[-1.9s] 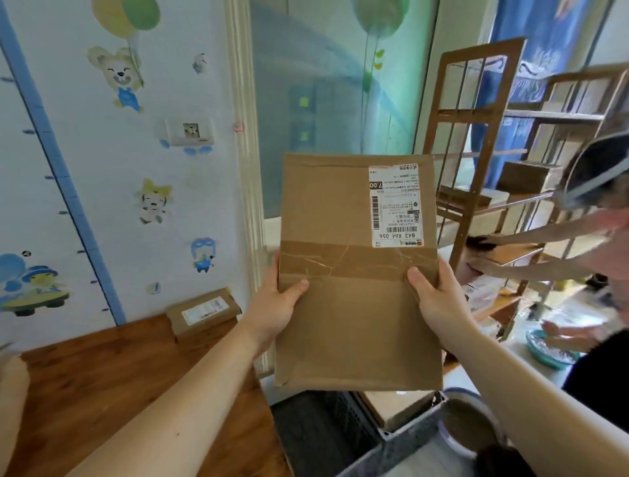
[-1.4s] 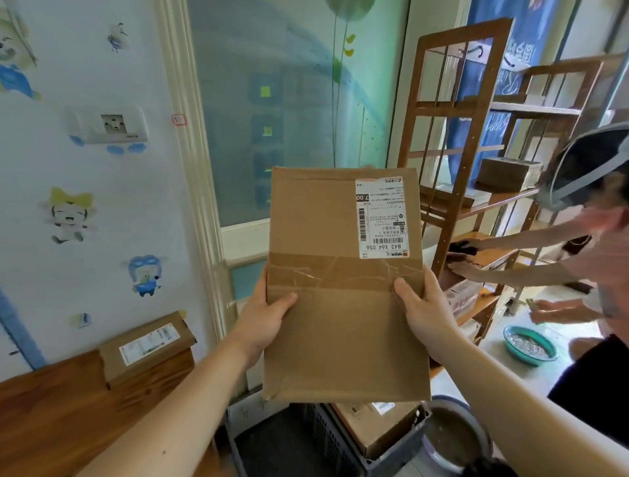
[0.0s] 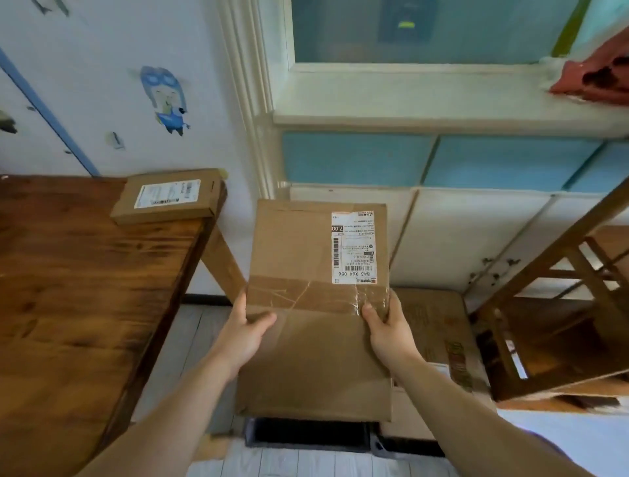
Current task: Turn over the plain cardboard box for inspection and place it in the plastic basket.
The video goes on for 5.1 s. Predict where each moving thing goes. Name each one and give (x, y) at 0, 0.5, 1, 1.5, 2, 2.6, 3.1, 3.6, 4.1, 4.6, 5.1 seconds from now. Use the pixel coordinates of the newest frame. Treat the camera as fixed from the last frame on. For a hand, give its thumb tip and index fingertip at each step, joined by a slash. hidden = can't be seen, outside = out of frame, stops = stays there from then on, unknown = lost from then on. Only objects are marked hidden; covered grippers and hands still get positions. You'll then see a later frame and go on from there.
plain taped cardboard box: (316, 309) (309, 348) (309, 360) (311, 371) (306, 374) (306, 375) (305, 371) (300, 355) (299, 346) stops
left hand: (276, 306)/(246, 283) (278, 352)/(259, 329) (284, 366)/(267, 344) (295, 379)/(274, 355) (290, 382)/(271, 359) (293, 429)/(297, 382) (290, 430)/(299, 383) (287, 413)/(293, 367) (284, 401)/(292, 359) (294, 392)/(288, 355) (278, 409)/(271, 355)
right hand: (366, 302)/(380, 283) (341, 347)/(351, 331) (328, 364)/(350, 345) (330, 373)/(351, 355) (325, 377)/(345, 359) (313, 428)/(311, 383) (313, 430)/(305, 385) (307, 409)/(303, 375) (305, 399)/(303, 370) (308, 386)/(320, 356) (315, 395)/(343, 359)

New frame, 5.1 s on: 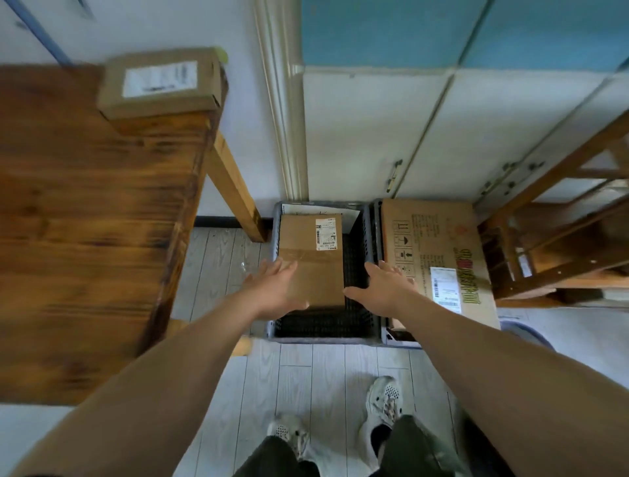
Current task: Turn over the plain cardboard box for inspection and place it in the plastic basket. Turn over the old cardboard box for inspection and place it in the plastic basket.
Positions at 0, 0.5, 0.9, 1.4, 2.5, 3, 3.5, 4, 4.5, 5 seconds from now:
left hand: (308, 301)/(295, 255) (278, 312)/(265, 238) (204, 376)/(169, 252) unknown
right hand: (343, 287)/(366, 258) (359, 297)/(392, 248) (411, 334)/(444, 254) (138, 380)/(250, 173) outside outside outside unknown

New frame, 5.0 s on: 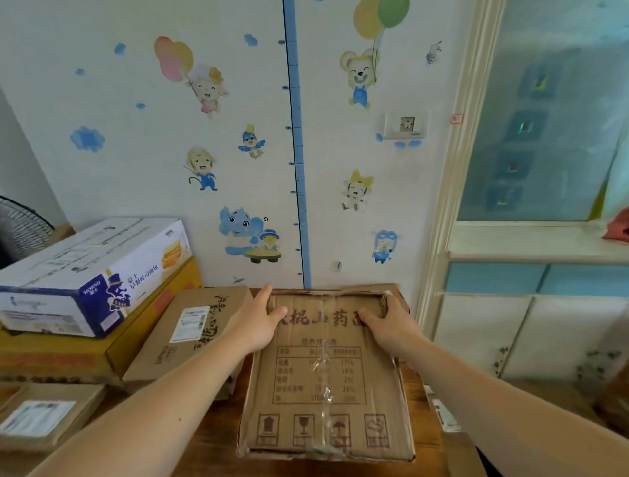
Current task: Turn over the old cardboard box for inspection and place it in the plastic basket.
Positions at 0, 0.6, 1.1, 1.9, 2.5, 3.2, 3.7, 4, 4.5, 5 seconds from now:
old worn cardboard box with red print: (327, 372) (324, 385) (317, 387) (319, 387) (319, 387) (319, 388) (320, 392) (319, 389) (319, 389) (317, 343)
left hand: (284, 303)/(269, 278) (288, 325)/(263, 307) (287, 323)/(263, 309) (311, 348)/(296, 310) (312, 350)/(301, 312) (314, 350)/(303, 315) (310, 358)/(300, 322) (306, 354)/(295, 318) (299, 348)/(275, 316) (294, 339)/(260, 283)
right hand: (360, 305)/(378, 296) (346, 320)/(370, 316) (341, 317)/(363, 317) (318, 342)/(341, 314) (314, 342)/(333, 314) (315, 344)/(331, 318) (318, 353)/(334, 327) (321, 347)/(339, 318) (327, 345)/(355, 315) (327, 333)/(366, 283)

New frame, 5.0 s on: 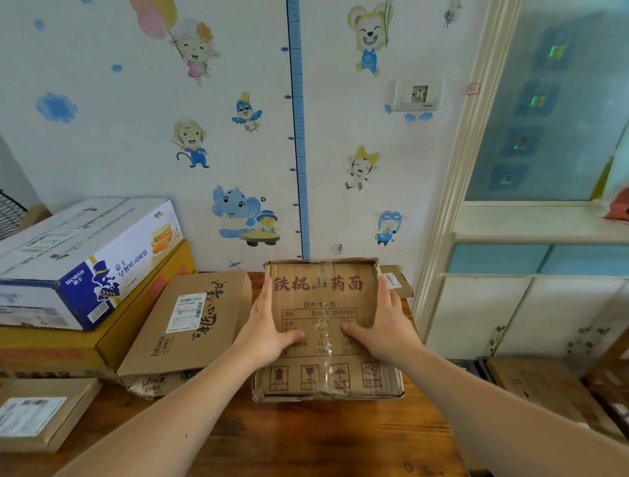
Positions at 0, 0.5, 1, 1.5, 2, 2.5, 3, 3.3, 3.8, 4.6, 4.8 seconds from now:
old worn cardboard box with red print: (326, 331) (330, 336) (330, 346) (324, 333) (319, 348) (319, 348) (320, 347) (319, 348) (321, 347) (314, 321) (310, 324)
left hand: (307, 331)/(266, 271) (307, 327)/(264, 269) (290, 274)/(272, 268) (285, 313)/(275, 311) (288, 330)/(272, 317) (310, 325)/(302, 300) (309, 323)/(302, 297) (308, 329)/(300, 306) (297, 316)/(259, 295) (292, 330)/(247, 288) (289, 331)/(252, 299)
right hand: (342, 323)/(382, 269) (350, 316)/(394, 264) (368, 267)/(378, 262) (365, 307)/(371, 301) (345, 323)/(363, 309) (319, 325)/(328, 301) (316, 322)/(325, 297) (314, 326)/(324, 306) (336, 311)/(367, 288) (341, 318)/(375, 281) (338, 312)/(358, 291)

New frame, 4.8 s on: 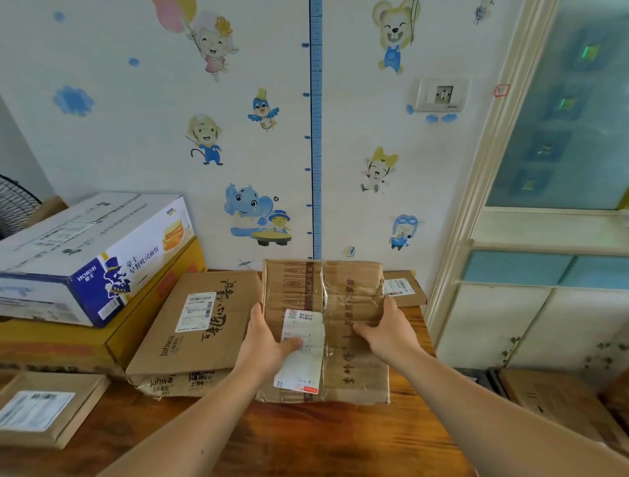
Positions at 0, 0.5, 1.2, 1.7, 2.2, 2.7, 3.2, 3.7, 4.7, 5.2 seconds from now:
old worn cardboard box with red print: (324, 332) (337, 336) (338, 345) (340, 348) (339, 345) (340, 344) (340, 344) (340, 346) (337, 322) (336, 339)
left hand: (302, 338)/(264, 304) (306, 332)/(273, 313) (296, 327)/(280, 320) (316, 329)/(307, 303) (333, 328)/(317, 296) (334, 322)/(316, 292) (334, 321)/(316, 290) (328, 314)/(302, 279) (303, 340)/(267, 288) (299, 303)/(272, 290)
right hand: (353, 321)/(374, 300) (369, 337)/(400, 303) (372, 315)/(384, 315) (352, 325)/(364, 303) (341, 322)/(359, 297) (340, 317)/(360, 293) (341, 316)/(360, 293) (350, 310)/(368, 283) (376, 330)/(408, 283) (370, 296)/(402, 271)

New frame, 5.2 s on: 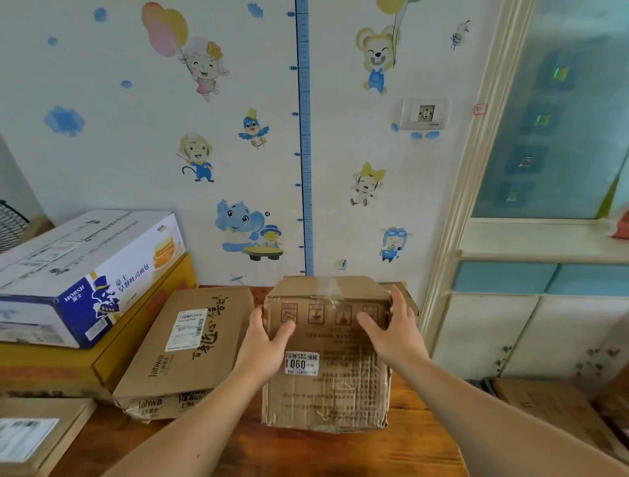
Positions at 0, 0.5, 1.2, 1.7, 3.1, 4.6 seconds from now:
old worn cardboard box with red print: (327, 354) (333, 348) (328, 349) (329, 348) (345, 342) (322, 345)
left hand: (290, 318)/(263, 305) (290, 327)/(278, 306) (318, 331)/(313, 308) (320, 332)/(315, 310) (325, 330)/(300, 309) (316, 314)/(313, 280)
right hand: (360, 309)/(391, 284) (376, 318)/(380, 304) (337, 329)/(339, 309) (337, 329)/(340, 310) (362, 312)/(378, 285) (353, 328)/(365, 312)

